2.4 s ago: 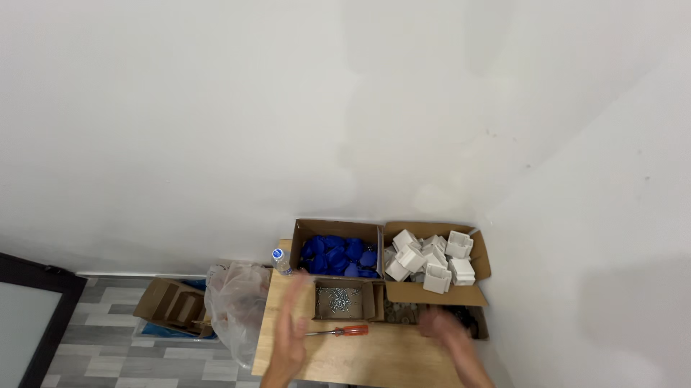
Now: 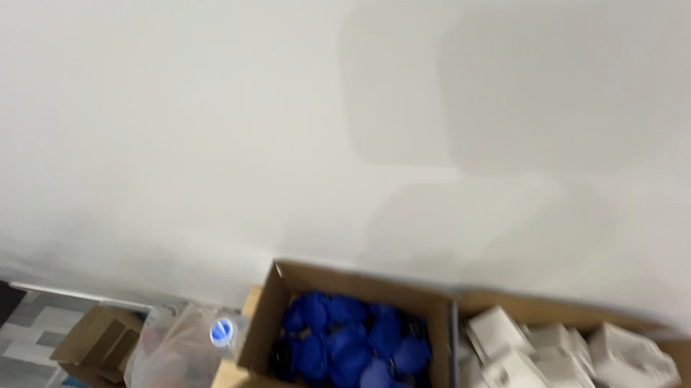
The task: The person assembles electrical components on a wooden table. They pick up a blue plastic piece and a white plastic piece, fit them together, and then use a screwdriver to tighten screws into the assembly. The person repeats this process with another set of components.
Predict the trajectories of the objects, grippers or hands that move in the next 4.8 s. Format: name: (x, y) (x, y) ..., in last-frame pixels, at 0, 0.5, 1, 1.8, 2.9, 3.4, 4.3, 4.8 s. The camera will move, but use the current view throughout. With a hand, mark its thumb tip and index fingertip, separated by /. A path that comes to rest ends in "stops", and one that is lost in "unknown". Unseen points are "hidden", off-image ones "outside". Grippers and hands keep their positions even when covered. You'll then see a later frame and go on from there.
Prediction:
blue socket with flip lid: hidden hidden hidden hidden (339, 382) (341, 384) outside outside
black rubber gasket: hidden hidden hidden hidden hidden hidden (409, 383) outside

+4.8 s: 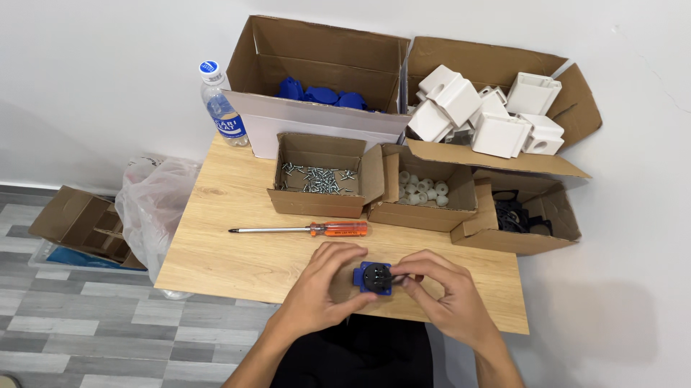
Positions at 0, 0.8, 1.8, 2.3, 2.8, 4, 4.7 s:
blue socket with flip lid: (374, 277) (376, 276) (377, 274) (378, 276) (377, 280) (392, 279) (381, 275)
black rubber gasket: (397, 278) (376, 261) (378, 267) (380, 273) (378, 277) (392, 277) (383, 277)
left hand: (376, 299)/(367, 252) (363, 280)/(363, 272) (366, 285)/(369, 281) (364, 287)/(362, 287) (365, 295)/(364, 291) (385, 285)/(385, 273) (392, 290)/(396, 261)
right hand: (402, 280)/(390, 273) (394, 286)/(384, 281) (396, 287)/(391, 279) (389, 295)/(389, 295) (387, 301)/(389, 297) (406, 278)/(405, 274) (400, 274)/(401, 272)

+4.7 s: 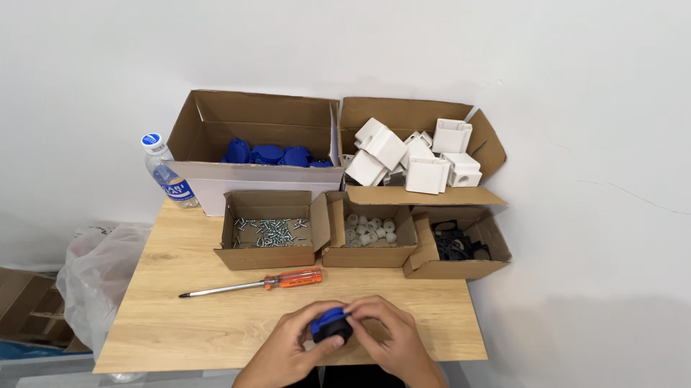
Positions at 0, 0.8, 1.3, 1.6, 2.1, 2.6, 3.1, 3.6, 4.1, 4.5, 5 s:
blue socket with flip lid: (331, 324) (306, 300) (285, 307) (288, 317) (307, 322) (316, 318) (341, 331) (341, 331) (337, 336) (332, 333) (330, 333)
black rubber gasket: (334, 325) (308, 301) (291, 306) (305, 314) (308, 322) (317, 317) hidden hidden hidden hidden hidden
white plastic socket housing: (428, 175) (423, 183) (352, 310) (336, 331) (337, 332) (339, 332) (345, 345) (343, 347) (338, 347) (332, 346) (331, 347)
left hand: (344, 338)/(347, 307) (300, 306)/(313, 286) (289, 327)/(280, 294) (302, 343)/(289, 300) (295, 299)/(325, 304) (334, 343)/(307, 298) (362, 350)/(345, 308) (361, 357)/(350, 310) (345, 354)/(345, 320) (340, 357)/(339, 330) (340, 360)/(335, 325)
right hand: (349, 321)/(349, 318) (415, 207)/(433, 206) (356, 340)/(367, 299) (339, 357)/(346, 317) (342, 358)/(349, 317) (339, 358)/(349, 316) (347, 351)/(349, 316) (340, 354)/(349, 316) (339, 358)/(346, 314) (359, 234)/(360, 225) (357, 228)/(351, 214)

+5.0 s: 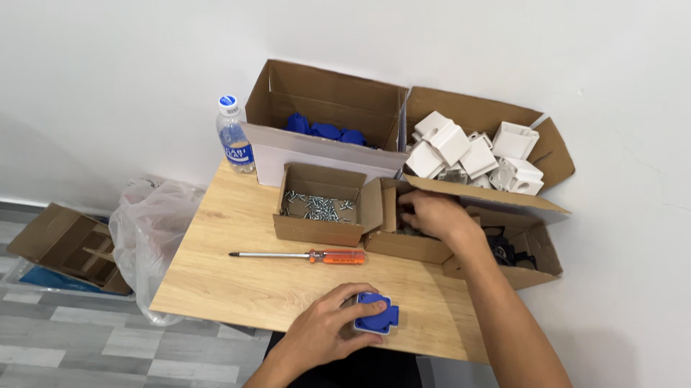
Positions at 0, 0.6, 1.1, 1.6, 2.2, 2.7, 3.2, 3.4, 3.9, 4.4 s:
blue socket with flip lid: (376, 313) (369, 298) (357, 279) (357, 285) (361, 294) (358, 292) stops
white plastic socket housing: (373, 327) (368, 313) (361, 301) (359, 304) (361, 311) (358, 309) stops
small white threaded plug: hidden (433, 227) (400, 295) (389, 299) (384, 307) (384, 302) (383, 301) (382, 301) stops
left hand: (382, 340)/(383, 306) (375, 326)/(377, 290) (365, 312)/(360, 268) (366, 315)/(361, 272) (368, 324)/(368, 280) (364, 322)/(364, 279) (365, 322)/(364, 277) (364, 320)/(362, 276) stops
right hand: (405, 218)/(399, 204) (431, 235)/(433, 229) (399, 305)/(393, 290) (391, 309)/(388, 294) (382, 317)/(385, 302) (386, 314)/(386, 292) (390, 312)/(392, 288) (387, 309)/(384, 298) (384, 310)/(383, 297) (383, 307)/(379, 292)

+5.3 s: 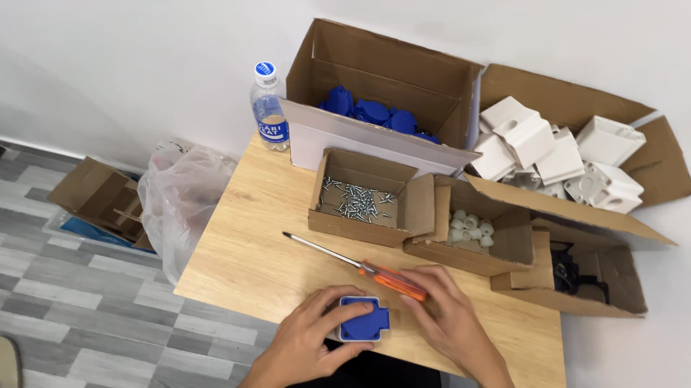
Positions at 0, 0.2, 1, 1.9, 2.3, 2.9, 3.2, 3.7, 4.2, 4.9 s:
blue socket with flip lid: (363, 319) (366, 318) (367, 316) (373, 308) stops
orange-handled screwdriver: (371, 271) (408, 283) (437, 201) (524, 246) (528, 253) (532, 266) (506, 305) (457, 337) (451, 344) (458, 363)
small silver screw: hidden hidden hidden (390, 193) (412, 196) (375, 242) (359, 263) (333, 295) (332, 304) (328, 304)
left hand: (371, 343)/(369, 305) (375, 340)/(372, 304) (364, 317)/(371, 296) (363, 258)/(358, 236) (411, 201)/(421, 186) (401, 188)/(409, 181) (358, 245)/(362, 234) (322, 286)/(330, 281) (327, 298)/(331, 295) (323, 301)/(326, 299)
right hand: (404, 299)/(400, 271) (458, 304)/(447, 283) (480, 215)/(489, 203) (610, 282)/(600, 261) (602, 288)/(590, 268) (595, 299)/(573, 277) (562, 331)/(539, 311) (497, 340)/(480, 338) (499, 348)/(470, 334) (509, 372)/(483, 352)

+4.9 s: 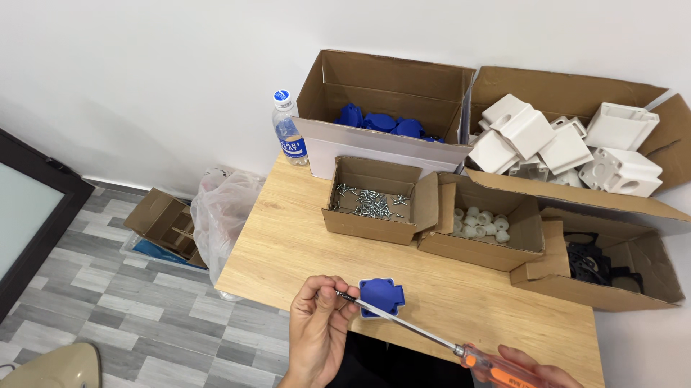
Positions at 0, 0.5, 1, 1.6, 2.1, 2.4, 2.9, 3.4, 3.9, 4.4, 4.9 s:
blue socket with flip lid: (380, 296) (380, 296) (380, 296) (394, 289) stops
white plastic socket housing: (377, 311) (377, 311) (377, 311) (394, 303) stops
orange-handled screwdriver: (475, 360) (529, 367) (596, 375) (485, 291) (456, 281) (440, 272) (441, 267) (442, 275) (437, 265) (437, 263) (434, 269)
small silver screw: (335, 291) (337, 295) (412, 322) (400, 293) (393, 292) stops
left hand: (329, 288)/(333, 287) (333, 293)/(339, 292) (383, 320)/(382, 286) (406, 311)/(403, 287) stops

